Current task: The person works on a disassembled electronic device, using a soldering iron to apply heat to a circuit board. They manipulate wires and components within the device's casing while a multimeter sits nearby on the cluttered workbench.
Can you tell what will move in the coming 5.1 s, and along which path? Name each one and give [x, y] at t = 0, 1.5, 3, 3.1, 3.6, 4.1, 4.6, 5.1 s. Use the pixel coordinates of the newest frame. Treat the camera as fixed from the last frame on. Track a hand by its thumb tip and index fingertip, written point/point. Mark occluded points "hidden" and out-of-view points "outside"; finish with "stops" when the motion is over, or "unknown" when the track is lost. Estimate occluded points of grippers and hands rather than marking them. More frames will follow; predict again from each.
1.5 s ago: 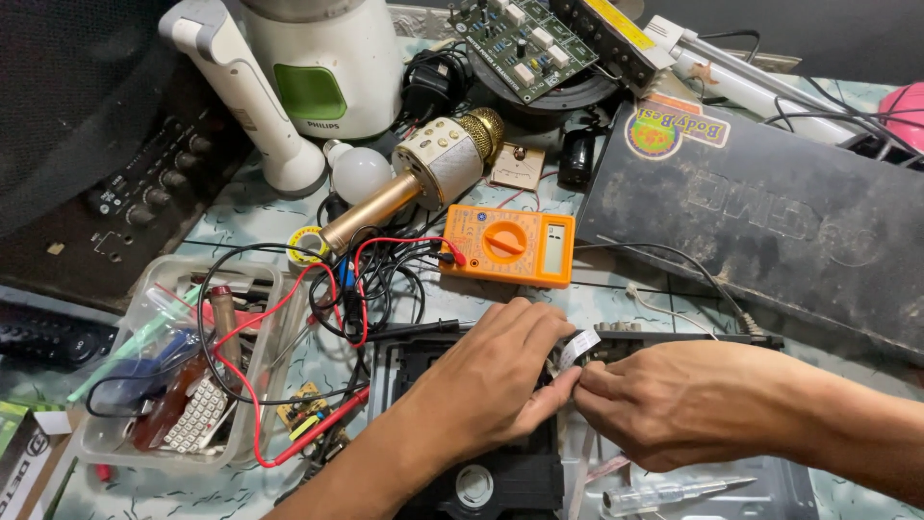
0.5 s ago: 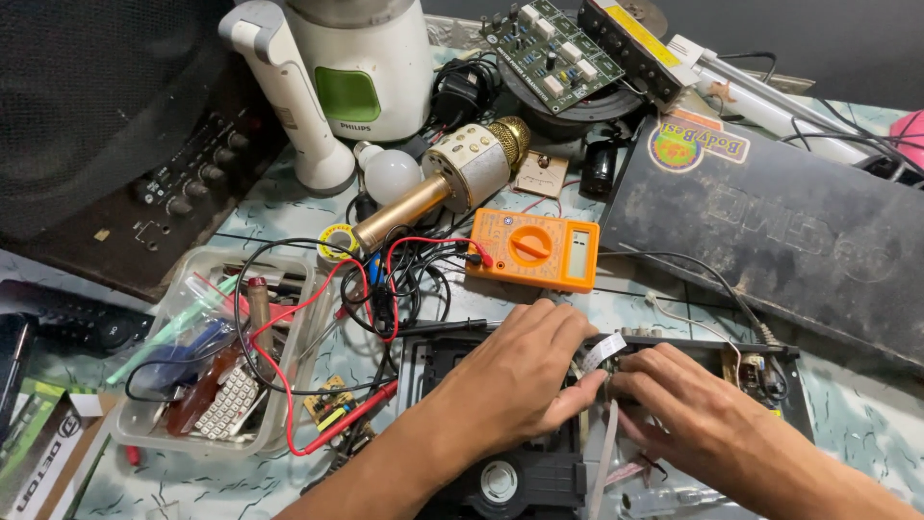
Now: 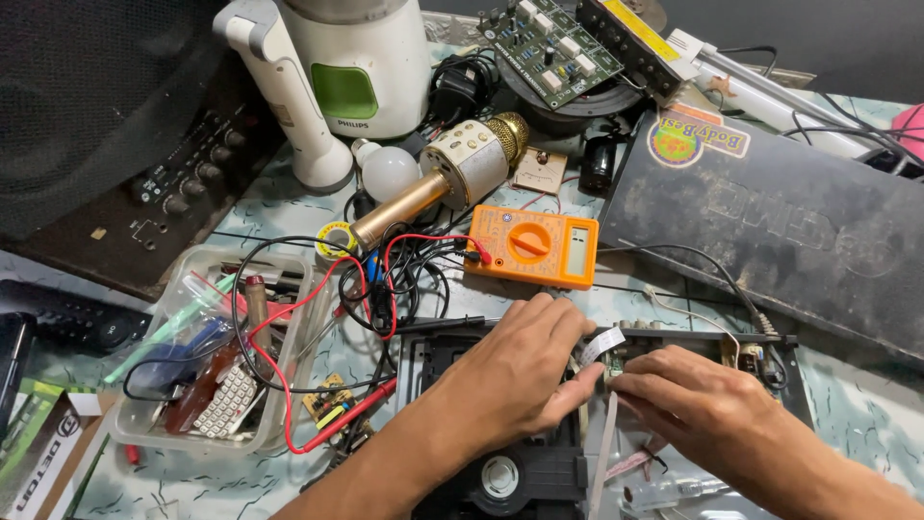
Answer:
left hand: [602, 370]/[588, 338] [587, 368]/[581, 346] [588, 372]/[582, 353] [587, 370]/[582, 351] [591, 371]/[579, 353] stops
right hand: [625, 408]/[614, 390] [621, 394]/[621, 396] [635, 427]/[602, 397] [649, 436]/[610, 396] [618, 426]/[618, 414] [646, 432]/[628, 400] [623, 417]/[621, 388] [610, 414]/[613, 402]

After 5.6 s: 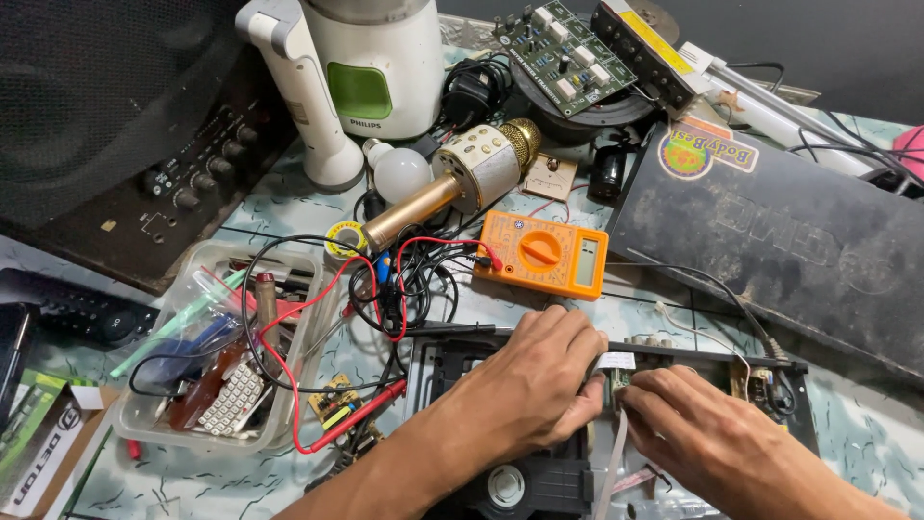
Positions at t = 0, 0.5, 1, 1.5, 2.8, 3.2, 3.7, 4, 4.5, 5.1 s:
right hand: [627, 421]/[624, 401] [627, 424]/[624, 401] [618, 417]/[623, 407] [620, 421]/[623, 407] [627, 432]/[619, 406] [625, 421]/[626, 400] [629, 421]/[624, 405] [634, 424]/[623, 401] [670, 436]/[615, 405] [664, 435]/[628, 409]

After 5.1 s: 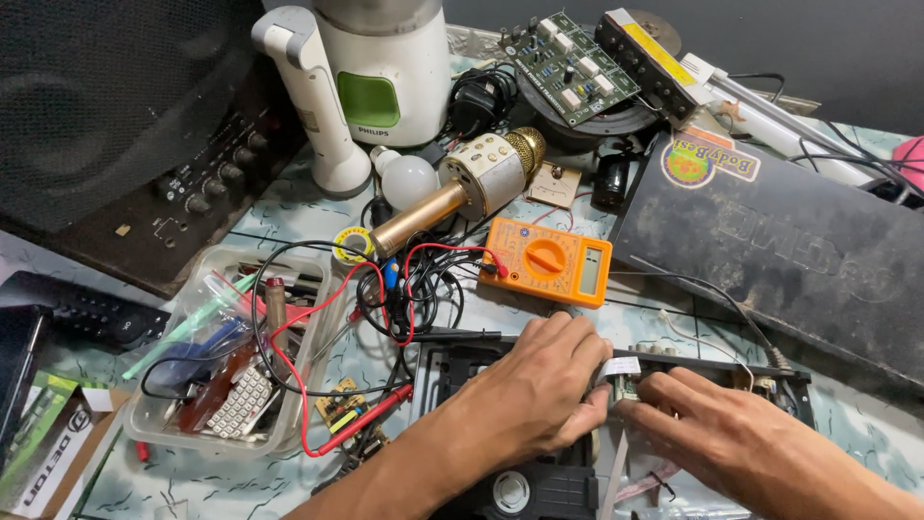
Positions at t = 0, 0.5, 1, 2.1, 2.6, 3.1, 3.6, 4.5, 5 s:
white flat ribbon cable: [621, 367] [613, 376] [617, 368] hidden hidden hidden [634, 442] stops
pink and white wire bundle: [645, 484] [645, 484] [645, 484] [645, 484] [645, 484] [645, 484] [645, 484] [672, 471] [657, 481]
narrow gray-white connector cable: [616, 469] [618, 481] [620, 491] [638, 429] hidden hidden hidden hidden hidden
left hand: [601, 391]/[594, 373] [601, 394]/[594, 372] [600, 391]/[592, 373] [639, 435]/[654, 390] [638, 448]/[627, 416] [645, 485]/[610, 439] [644, 475]/[616, 434] [646, 477]/[612, 432] [642, 474]/[635, 423]
right hand: [665, 441]/[630, 414] [624, 440]/[651, 443] [619, 458]/[647, 446] [667, 432]/[667, 399] [671, 474]/[662, 471] [688, 433]/[661, 421] [683, 446]/[637, 430] [728, 408]/[700, 410] [711, 449]/[688, 463]

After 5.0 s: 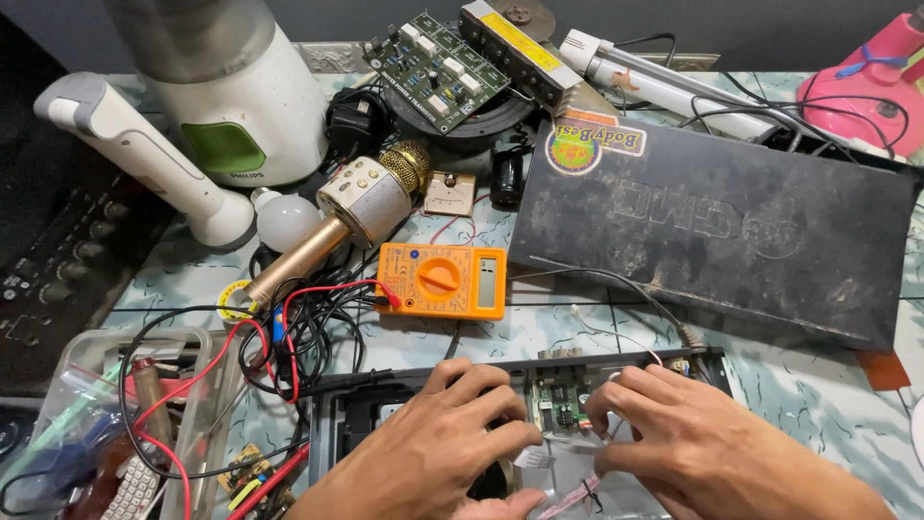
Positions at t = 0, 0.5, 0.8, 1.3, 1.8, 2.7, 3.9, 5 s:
right hand: [624, 450]/[605, 468] [583, 461]/[605, 428] [586, 431]/[602, 431] [585, 430]/[609, 442] [593, 434]/[612, 437] [585, 426]/[611, 432] [589, 423]/[591, 411] [586, 433]/[588, 408]

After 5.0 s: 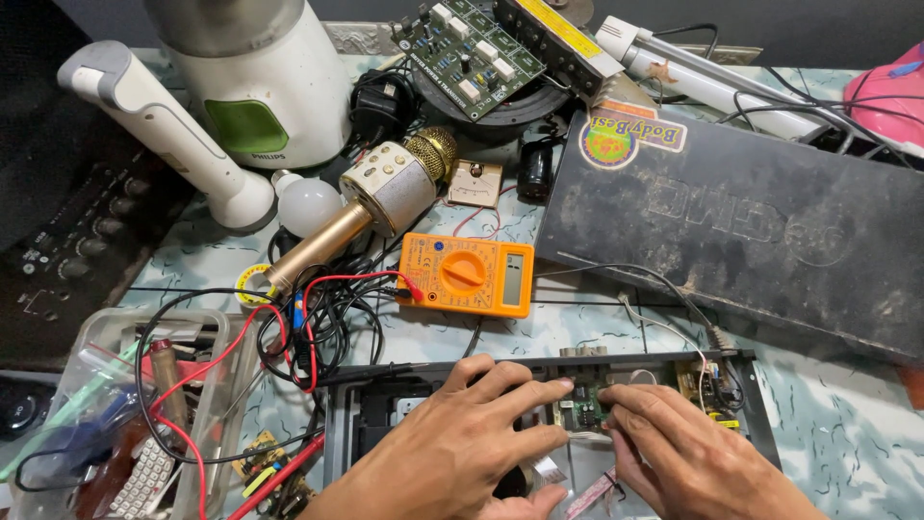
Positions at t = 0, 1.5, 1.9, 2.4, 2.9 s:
clear-handled tester screwdriver: hidden outside outside [764, 369] [737, 447]
pink and white wire bundle: [596, 491] [623, 493] stops
left hand: [556, 493]/[561, 440] [555, 441]/[570, 403] [558, 438]/[577, 406] [585, 510]/[541, 463] [571, 465]/[534, 439]
right hand: [610, 436]/[614, 411] [670, 474]/[654, 454] outside/[661, 509] [721, 402]/[724, 367] [704, 461]/[680, 412]

